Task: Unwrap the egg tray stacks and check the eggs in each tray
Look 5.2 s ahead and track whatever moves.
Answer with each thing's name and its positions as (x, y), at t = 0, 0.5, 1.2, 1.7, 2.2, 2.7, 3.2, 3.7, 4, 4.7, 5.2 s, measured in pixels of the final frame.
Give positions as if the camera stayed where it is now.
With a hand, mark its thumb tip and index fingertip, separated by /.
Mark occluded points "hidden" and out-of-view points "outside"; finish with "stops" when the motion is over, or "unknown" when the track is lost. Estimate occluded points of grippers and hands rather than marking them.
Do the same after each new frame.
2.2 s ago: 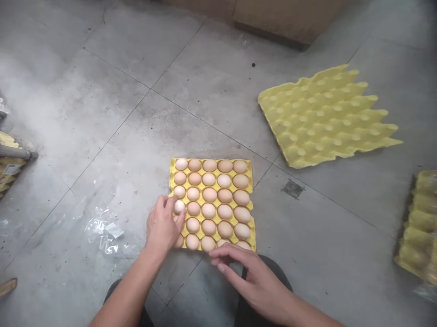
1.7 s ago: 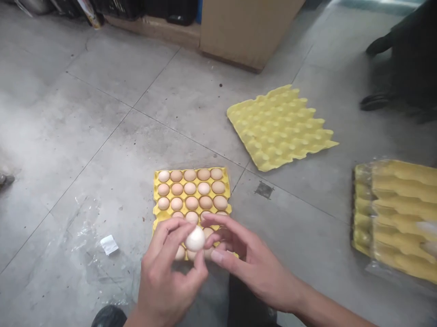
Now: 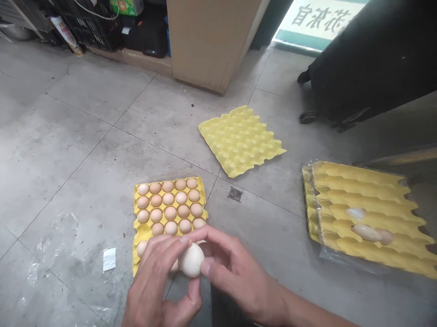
white egg: (191, 260) (192, 248) (194, 251) (194, 255) (140, 234) stops
brown egg: (143, 265) (143, 265) (143, 265) (143, 265) (143, 265) (143, 265) (143, 265) (143, 265) (140, 267) (142, 271) (141, 274)
tan egg: (201, 256) (201, 256) (201, 256) (201, 256) (201, 256) (201, 256) (201, 256) (201, 256) (201, 258) (202, 265) (201, 265)
left hand: (184, 266)/(189, 242) (182, 257)/(178, 230) (184, 256)/(178, 232) (185, 261)/(191, 241) (144, 241)/(143, 230) (143, 234)/(140, 227) (111, 246)/(115, 245) (141, 276)/(145, 260) (139, 275)/(139, 263) (142, 280)/(140, 260) (140, 282)/(141, 267)
right hand: (196, 262)/(183, 247) (196, 262)/(188, 229) (203, 271)/(195, 223) (193, 275)/(189, 226) (197, 237)/(196, 223) (207, 217)/(208, 213) (210, 216)/(211, 212) (205, 269)/(203, 256) (203, 266)/(200, 255) (202, 275)/(200, 255) (203, 275)/(201, 256)

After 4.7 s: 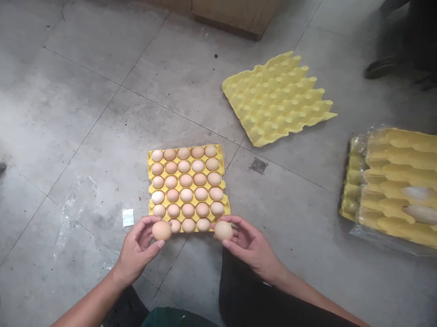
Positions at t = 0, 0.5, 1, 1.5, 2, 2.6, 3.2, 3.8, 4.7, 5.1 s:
light brown egg: (203, 224) (203, 224) (203, 224) (202, 226) (211, 231) (208, 232) (204, 226) stops
left hand: (163, 238)/(159, 221) (160, 239)/(161, 227) (158, 234)/(162, 223) (175, 231)/(178, 225) (171, 237)/(173, 220) (170, 233)/(175, 223) (188, 232)/(195, 225) (187, 239)/(186, 222) (172, 219)/(176, 210) (163, 214)/(164, 207)
right hand: (224, 239)/(221, 221) (225, 239)/(223, 223) (224, 234)/(219, 223) (208, 232)/(200, 223) (213, 237)/(208, 224) (209, 239)/(207, 225) (215, 227)/(213, 215) (224, 216)/(221, 207) (225, 220)/(219, 209) (221, 216)/(217, 207)

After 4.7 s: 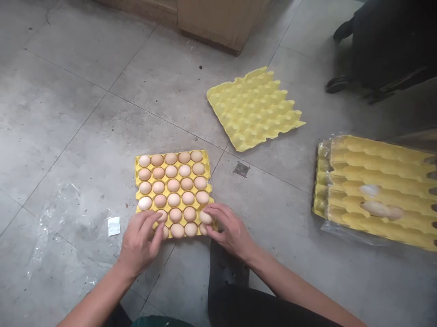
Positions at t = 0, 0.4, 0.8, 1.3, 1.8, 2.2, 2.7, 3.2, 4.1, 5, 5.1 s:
left hand: (159, 224)/(162, 215) (149, 219)/(151, 212) (147, 223)/(144, 209) (145, 229)/(145, 215) (145, 223)/(149, 212) (159, 224)/(166, 214) (159, 223)/(162, 205) (156, 230)/(157, 217) (148, 209)/(146, 199) stops
right hand: (210, 223)/(204, 211) (206, 218)/(202, 210) (191, 219)/(186, 214) (193, 222)/(188, 216) (196, 226)/(188, 211) (190, 220)/(185, 216) (178, 218)/(172, 213) (181, 223)/(171, 213) (179, 219)/(176, 217) (205, 203)/(204, 196) (207, 204)/(206, 195)

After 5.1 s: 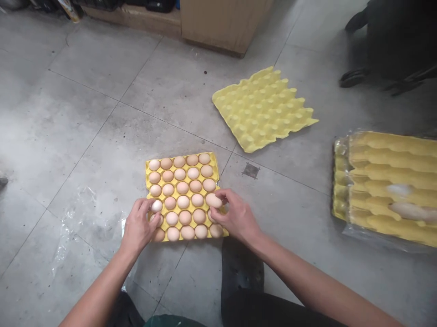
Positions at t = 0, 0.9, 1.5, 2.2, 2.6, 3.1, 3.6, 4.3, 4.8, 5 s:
light brown egg: (209, 184) (209, 184) (209, 184) (209, 184) (209, 184) (209, 184) (209, 184) (209, 184) (212, 184) (219, 184)
left hand: (157, 212)/(156, 202) (169, 207)/(177, 201) (168, 210)/(171, 195) (167, 213)/(166, 201) (170, 208)/(172, 207) (180, 207)/(185, 202) (180, 215)/(179, 197) (181, 204)/(186, 201) (159, 194)/(154, 188) (156, 195)/(153, 184)
right hand: (216, 206)/(215, 198) (214, 203)/(212, 195) (214, 204)/(211, 198) (199, 204)/(196, 204) (204, 207)/(195, 195) (203, 212)/(196, 198) (198, 206)/(196, 201) (208, 189)/(206, 184) (214, 189)/(211, 179) (220, 188)/(216, 174)

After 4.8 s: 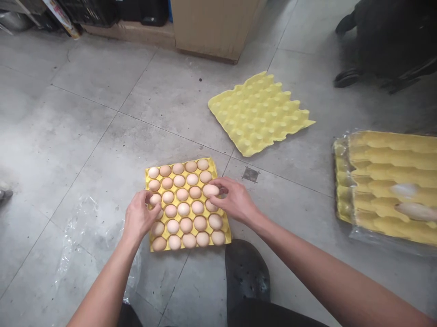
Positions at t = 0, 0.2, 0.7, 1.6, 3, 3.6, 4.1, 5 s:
left hand: (159, 202)/(153, 196) (155, 203)/(152, 193) (159, 213)/(156, 198) (160, 200)/(160, 193) (172, 212)/(169, 195) (164, 200)/(171, 198) (181, 197)/(190, 196) (174, 203)/(177, 190)
right hand: (212, 196)/(209, 186) (218, 195)/(214, 180) (214, 206)/(213, 189) (209, 196)/(207, 187) (201, 202)/(198, 186) (195, 196)/(193, 196) (206, 181)/(204, 171) (212, 186)/(210, 175)

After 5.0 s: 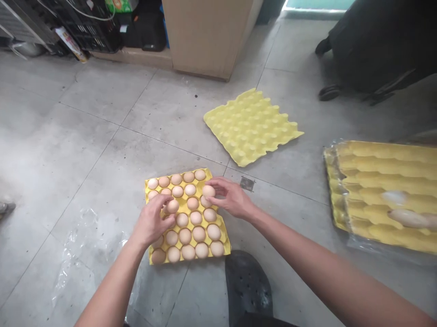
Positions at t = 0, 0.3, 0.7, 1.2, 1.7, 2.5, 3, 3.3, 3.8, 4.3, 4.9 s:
brown egg: (153, 195) (153, 195) (153, 195) (154, 195) (152, 195) (153, 206) (153, 196) hidden hidden hidden hidden
pale egg: (190, 190) (190, 190) (190, 190) (190, 189) (190, 184) (192, 200) (189, 189) hidden hidden hidden hidden
brown egg: (166, 193) (166, 193) (166, 193) (166, 193) (166, 193) (166, 193) (166, 193) (166, 193) (166, 192) (156, 205) (164, 195)
pale egg: (178, 191) (178, 191) (178, 191) (178, 191) (178, 191) (178, 191) (178, 191) (178, 191) (178, 189) (186, 196) (180, 193)
left hand: (172, 214)/(175, 201) (176, 210)/(184, 206) (171, 202)/(174, 204) (156, 198)/(152, 195) (155, 197)/(152, 192) (157, 214)/(153, 197) (154, 199)/(156, 191) (163, 198)/(167, 194) (165, 198)/(168, 192) (161, 213)/(155, 196) (162, 200)/(166, 191)
right hand: (208, 197)/(205, 186) (205, 194)/(201, 184) (203, 190)/(199, 188) (192, 188)/(190, 192) (191, 190)/(190, 181) (196, 209)/(188, 193) (192, 193)/(187, 188) (184, 192)/(181, 191) (180, 191)/(177, 193) (188, 208)/(180, 187) (185, 199)/(176, 193)

